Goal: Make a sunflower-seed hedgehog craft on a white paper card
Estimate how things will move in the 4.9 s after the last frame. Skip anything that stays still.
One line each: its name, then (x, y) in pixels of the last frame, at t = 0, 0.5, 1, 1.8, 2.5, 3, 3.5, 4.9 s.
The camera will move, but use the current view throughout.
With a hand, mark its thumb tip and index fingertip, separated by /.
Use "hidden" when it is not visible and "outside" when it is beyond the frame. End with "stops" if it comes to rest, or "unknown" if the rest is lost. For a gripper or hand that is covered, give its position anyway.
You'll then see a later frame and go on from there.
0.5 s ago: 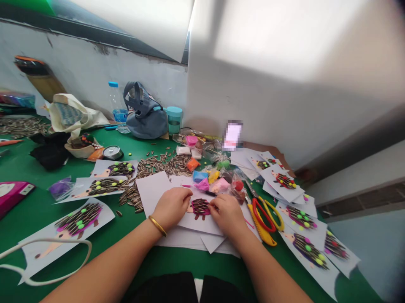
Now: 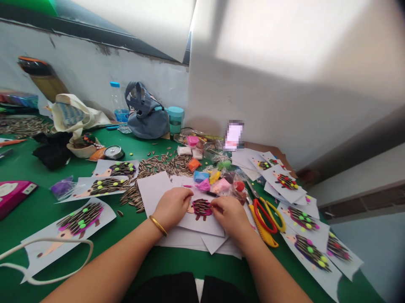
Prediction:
left hand: (189, 197)/(193, 197) (189, 197)/(193, 197) (189, 197)/(193, 197) (189, 197)/(193, 197) (179, 186)/(180, 188) (160, 207)/(164, 206) (167, 192)/(170, 194) (178, 202)/(180, 203)

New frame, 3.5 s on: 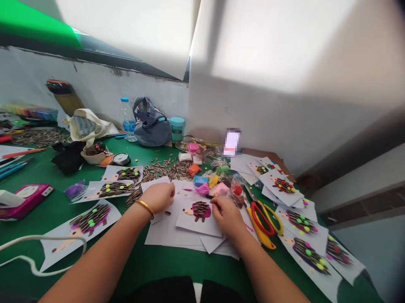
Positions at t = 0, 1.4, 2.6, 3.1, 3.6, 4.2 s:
striped sunflower seed: (168, 213) (168, 213) (168, 213) (171, 212) (194, 206) (207, 209)
left hand: (169, 194)/(171, 196) (179, 203)/(181, 204) (170, 196)/(172, 195) (170, 212)/(170, 214) (191, 206)/(195, 208) (202, 214)/(202, 204)
right hand: (215, 205)/(210, 204) (211, 211)/(211, 213) (212, 209)/(212, 211) (214, 213)/(215, 213) (214, 209)/(212, 210) (212, 208)/(211, 209)

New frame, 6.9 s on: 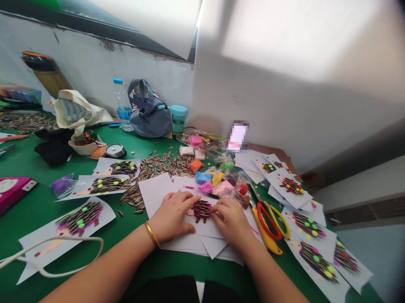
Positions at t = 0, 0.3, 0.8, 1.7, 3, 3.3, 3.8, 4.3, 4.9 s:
blank white paper sheet: (154, 191) (154, 191) (154, 191) (154, 191) (154, 208) (155, 208) (153, 206) (151, 200) (151, 200)
striped sunflower seed: hidden hidden hidden hidden hidden (176, 172) (179, 168) (214, 209) (214, 206)
left hand: (193, 229)/(200, 199) (193, 229)/(200, 199) (194, 229)/(201, 197) (173, 183)/(171, 181) (170, 178)/(170, 172) (174, 176)/(174, 176) (178, 171)/(181, 169) (217, 209)/(211, 210) (204, 226)/(209, 195)
right hand: (214, 213)/(211, 213) (213, 213)/(210, 214) (215, 211)/(212, 211) (223, 208)/(215, 204) (220, 208)/(215, 205) (220, 207)/(215, 205) (220, 207)/(215, 205) (216, 212)/(213, 211) (220, 206)/(217, 208)

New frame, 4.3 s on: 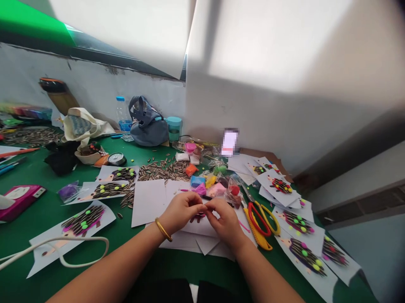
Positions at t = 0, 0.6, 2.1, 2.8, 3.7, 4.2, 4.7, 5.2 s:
left hand: (206, 207)/(202, 208) (197, 224)/(201, 195) (195, 232)/(202, 199) (194, 232)/(201, 204) (197, 227)/(200, 199) (167, 184)/(165, 181) (168, 179)/(168, 181) (198, 207)/(201, 210)

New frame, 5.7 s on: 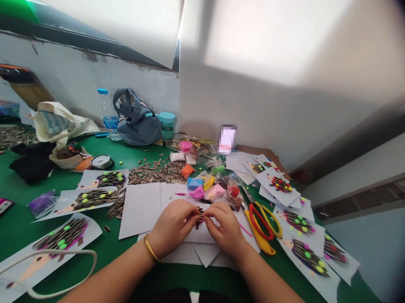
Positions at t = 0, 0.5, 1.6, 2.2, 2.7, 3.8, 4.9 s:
left hand: (197, 216)/(197, 221) (197, 216)/(196, 222) (197, 216)/(197, 222) (199, 227)/(201, 201) (191, 236)/(199, 198) (190, 236)/(198, 198) (196, 239)/(203, 210)
right hand: (207, 217)/(203, 219) (207, 217)/(203, 219) (207, 217)/(204, 220) (212, 212)/(210, 215) (217, 212)/(217, 216) (208, 215)/(206, 218) (209, 215)/(208, 217)

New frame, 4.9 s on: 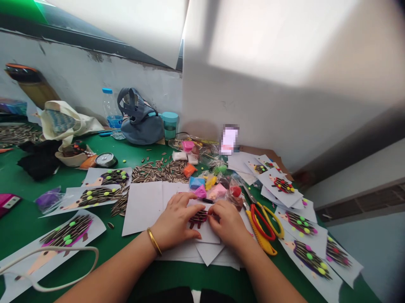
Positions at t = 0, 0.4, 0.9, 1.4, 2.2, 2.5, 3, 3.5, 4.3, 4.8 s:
striped sunflower seed: hidden hidden hidden hidden hidden (165, 171) (204, 215) (209, 219) (206, 218) (205, 218)
left hand: (198, 237)/(205, 209) (200, 241)/(206, 217) (201, 242)/(206, 217) (169, 186)/(169, 179) (158, 185)/(163, 183) (161, 178)/(165, 174) (202, 215)/(207, 215) (195, 229)/(200, 201) (194, 237)/(201, 203) (194, 237)/(201, 203)

